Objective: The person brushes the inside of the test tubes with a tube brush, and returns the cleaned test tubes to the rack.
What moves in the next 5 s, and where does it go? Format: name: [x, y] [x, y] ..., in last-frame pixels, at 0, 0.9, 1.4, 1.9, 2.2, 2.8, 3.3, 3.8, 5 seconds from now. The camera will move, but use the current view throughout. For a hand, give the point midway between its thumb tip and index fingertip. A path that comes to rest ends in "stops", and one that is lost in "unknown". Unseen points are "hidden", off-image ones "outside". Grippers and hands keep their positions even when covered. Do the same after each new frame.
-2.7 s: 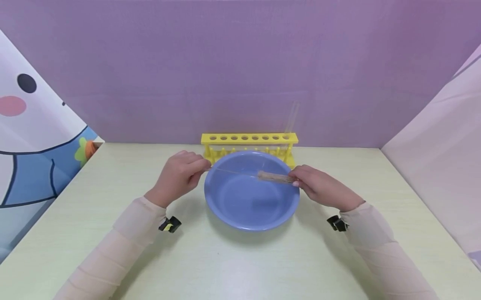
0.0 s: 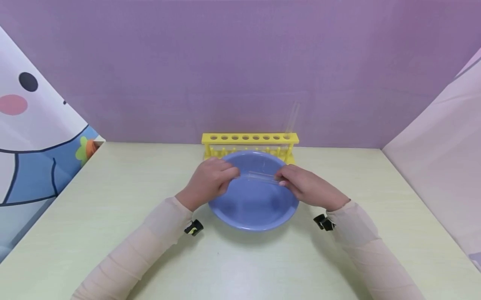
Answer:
wire test tube brush: [275, 179] [278, 179] [276, 179] [276, 178] [276, 177] [274, 177] [274, 176] [272, 176] [262, 173]
left hand: [231, 175] [239, 179] [237, 178] [235, 178] [236, 178] [234, 177] [232, 176] [230, 175] [222, 172]
right hand: [277, 184] [275, 185] [274, 184] [274, 183] [274, 183] [274, 183] [276, 182] [277, 181] [286, 179]

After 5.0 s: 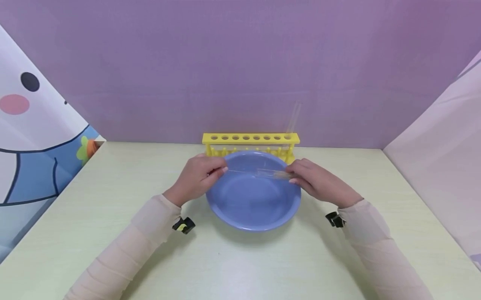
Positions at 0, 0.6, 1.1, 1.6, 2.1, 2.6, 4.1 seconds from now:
wire test tube brush: [262, 173] [258, 173] [256, 172] [254, 172] [252, 171] stops
left hand: [223, 172] [219, 173] [217, 172] [214, 171] [213, 170] stops
right hand: [287, 179] [290, 180] [293, 179] [295, 180] [297, 179] stops

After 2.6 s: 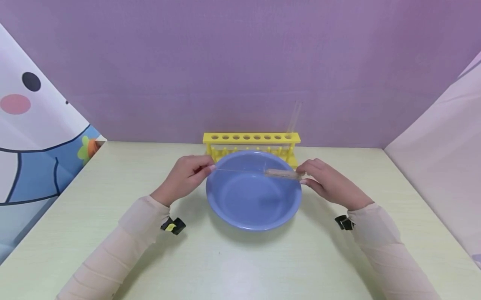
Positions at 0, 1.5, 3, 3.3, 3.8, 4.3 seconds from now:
wire test tube brush: [252, 172] [250, 169] [238, 164] [226, 162] [225, 173] [224, 184]
clear glass test tube: [289, 174] [288, 173] [298, 171] [305, 169] [308, 155] [302, 138]
left hand: [212, 170] [212, 168] [195, 165] [183, 161] [184, 168] [187, 173]
right hand: [299, 180] [299, 178] [309, 175] [316, 173] [313, 161] [302, 139]

